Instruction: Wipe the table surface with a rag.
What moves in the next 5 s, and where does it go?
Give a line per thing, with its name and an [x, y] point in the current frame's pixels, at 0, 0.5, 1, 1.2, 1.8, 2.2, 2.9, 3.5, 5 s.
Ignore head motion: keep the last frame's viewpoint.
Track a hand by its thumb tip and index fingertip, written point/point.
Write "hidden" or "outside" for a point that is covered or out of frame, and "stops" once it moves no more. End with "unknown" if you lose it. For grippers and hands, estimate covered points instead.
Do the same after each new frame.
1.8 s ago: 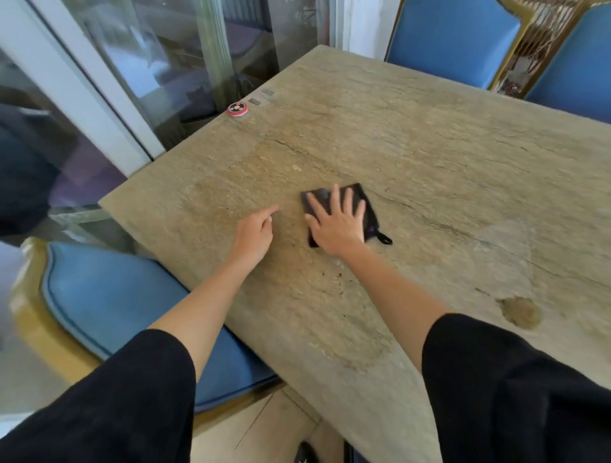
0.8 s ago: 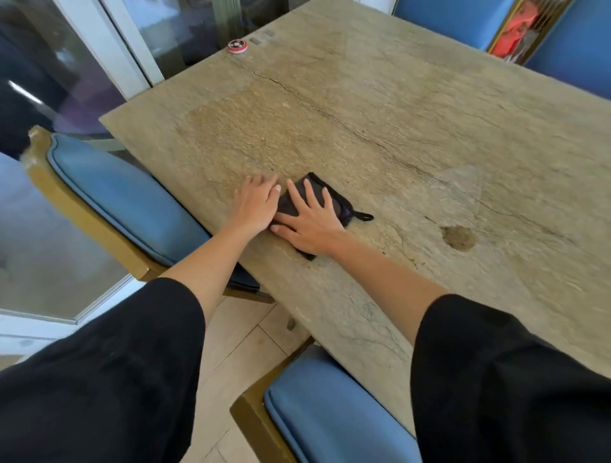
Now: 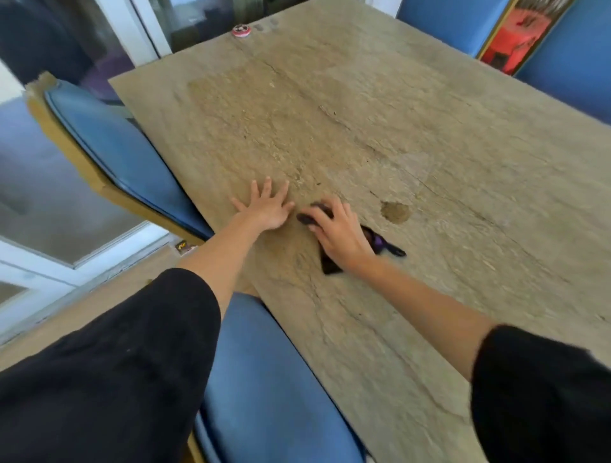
dark gray rag with loop: [342, 239] [380, 310] [395, 283] [427, 324] [426, 255] [457, 224] [413, 169] [430, 208] [415, 254]
left hand: [293, 199]/[286, 179] [296, 208]/[289, 185] [346, 233]/[330, 211] [354, 236]/[333, 215] [360, 227]/[333, 208] [336, 206]/[310, 191] [332, 207]/[311, 190] [331, 207]/[310, 190] [352, 237]/[335, 224]
right hand: [312, 228]/[307, 209] [337, 302]/[333, 268] [360, 293]/[360, 254] [401, 339]/[391, 299] [399, 265]/[398, 231] [429, 223]/[430, 195] [397, 167]/[393, 147] [417, 205]/[406, 181] [394, 267]/[376, 240]

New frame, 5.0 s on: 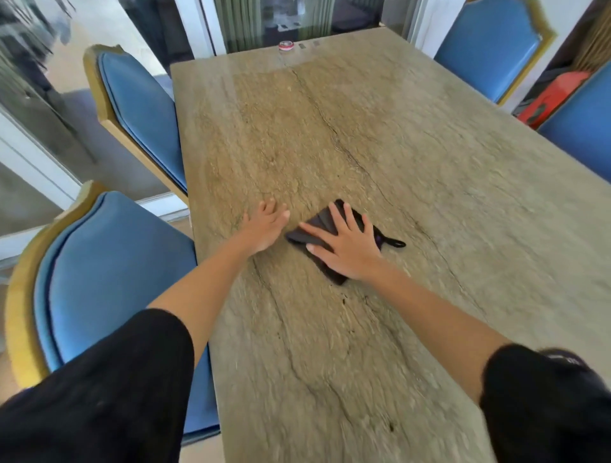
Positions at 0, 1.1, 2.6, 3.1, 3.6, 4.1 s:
dark gray rag with loop: [336, 240] outside [410, 225] [439, 321] outside [501, 354]
left hand: [287, 212]/[284, 202] [371, 329]/[365, 283] [366, 293]/[354, 262] [359, 305]/[356, 276] [390, 348]/[375, 309] [406, 347]/[390, 307]
right hand: [310, 244]/[304, 218] outside [386, 226]/[380, 205] [418, 332]/[391, 311] outside [506, 355]/[476, 331]

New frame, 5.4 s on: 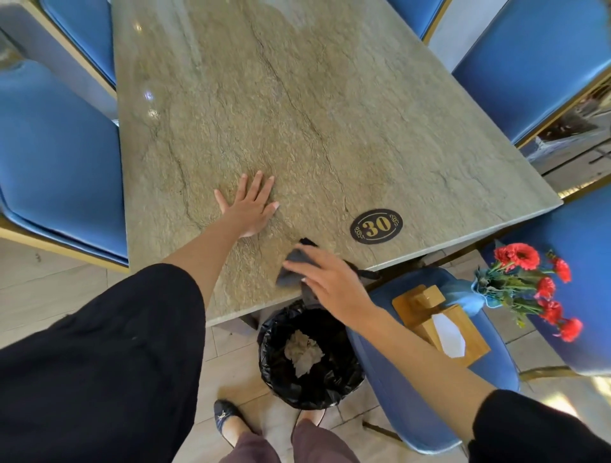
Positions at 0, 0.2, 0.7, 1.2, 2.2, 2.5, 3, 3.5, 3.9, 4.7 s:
dark gray rag with loop: [311, 273] [350, 254] [286, 242] [235, 203] [174, 164] [206, 230] [228, 275] [228, 283] [293, 293] [229, 235]
left hand: [276, 202]/[271, 176] [277, 202]/[271, 176] [240, 189]/[243, 165] [179, 162]/[169, 139] [138, 170]/[136, 158] [141, 228]/[139, 214] [152, 259]/[145, 238] [176, 244]/[165, 223] [240, 223]/[233, 195] [255, 168]/[267, 148]
right hand: [307, 274]/[290, 258] [336, 254]/[330, 234] [268, 235]/[265, 215] [210, 205]/[207, 184] [144, 174]/[135, 170] [186, 243]/[166, 239] [209, 297]/[184, 291] [213, 318]/[188, 298] [296, 304]/[260, 297] [199, 216]/[218, 196]

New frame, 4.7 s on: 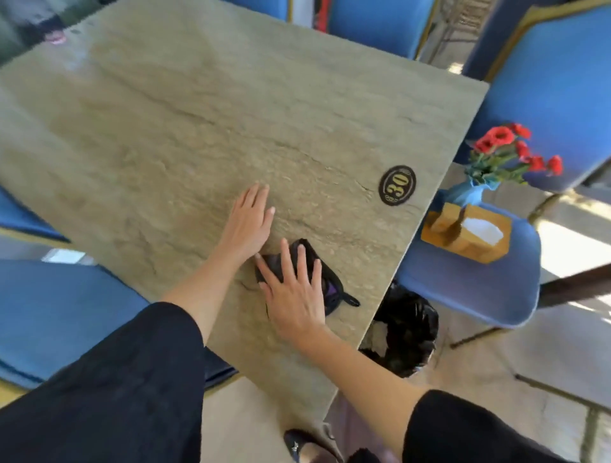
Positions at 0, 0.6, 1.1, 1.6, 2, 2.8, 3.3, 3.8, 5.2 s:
dark gray rag with loop: [301, 277] [412, 255] [327, 202] [315, 257] [394, 254] [297, 187] [250, 167] [238, 183] [312, 238]
left hand: [271, 207]/[264, 185] [284, 206]/[283, 182] [271, 190]/[278, 172] [308, 193]/[321, 177] [308, 193]/[322, 178] [265, 151]/[273, 146] [219, 132]/[232, 124] [171, 125]/[186, 112] [204, 143]/[212, 127]
right hand: [264, 281]/[263, 253] [398, 244]/[411, 223] [305, 183]/[318, 164] [291, 235]/[310, 217] [387, 233]/[411, 218] [271, 174]/[278, 155] [226, 153]/[241, 144] [221, 166]/[238, 149] [305, 207]/[330, 199]

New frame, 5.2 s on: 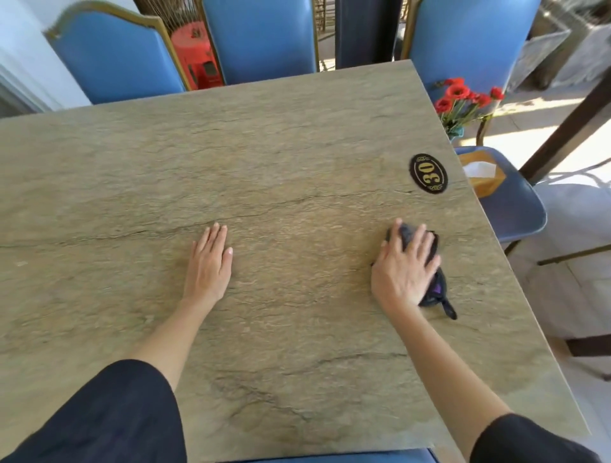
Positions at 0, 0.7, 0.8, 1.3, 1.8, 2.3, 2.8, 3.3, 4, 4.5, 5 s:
dark gray rag with loop: [416, 264] [202, 209] [217, 202] [367, 230] [266, 263] [347, 293] [413, 269] [499, 246] [497, 288] [527, 232] [599, 229]
left hand: [227, 246]/[222, 225] [157, 229]/[158, 213] [158, 230]/[159, 213] [231, 236]/[232, 216] [219, 228]/[230, 218] [249, 245]/[239, 220] [355, 261]/[347, 233] [396, 264]/[386, 234] [388, 260]/[384, 236] [452, 261]/[447, 238] [596, 226]/[573, 231]
right hand: [389, 241]/[402, 219] [176, 208]/[182, 192] [190, 198]/[198, 183] [344, 216]/[356, 195] [240, 260]/[245, 233] [314, 295]/[316, 264] [381, 264]/[382, 237] [473, 239]/[466, 216] [461, 284]/[454, 255] [517, 225]/[509, 210] outside/[582, 201]

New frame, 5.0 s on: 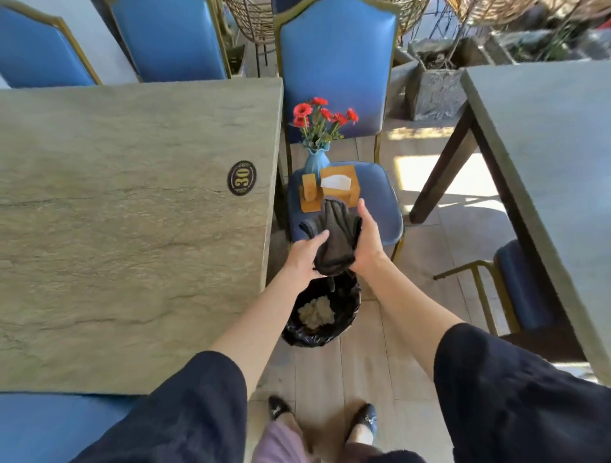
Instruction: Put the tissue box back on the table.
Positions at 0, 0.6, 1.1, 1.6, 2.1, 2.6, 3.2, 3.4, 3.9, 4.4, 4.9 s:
dark gray rag with loop: [334, 236] [356, 200] [378, 172] [369, 173] stops
wooden tissue box: [331, 187] [331, 187] [331, 187] [331, 187] [331, 187] [331, 187] [332, 190] [332, 190] [346, 188] [361, 162] [224, 139]
left hand: [328, 232]/[328, 237] [336, 192]/[339, 196] [378, 155]/[380, 165] [368, 175]/[365, 166] [368, 183]/[365, 168] [337, 168]/[341, 156] [309, 210]/[300, 200] [309, 208]/[300, 200] [318, 206]/[312, 194] [321, 189]/[313, 172] [182, 181]/[171, 160]
right hand: [356, 202]/[327, 212] [379, 200]/[372, 186] [380, 171]/[373, 166] [375, 176]/[370, 170] [377, 178]/[375, 169] [372, 176]/[364, 165] [348, 204]/[356, 184] [346, 200]/[353, 181] [363, 201]/[370, 185] [385, 180]/[396, 159] [250, 165]/[264, 138]

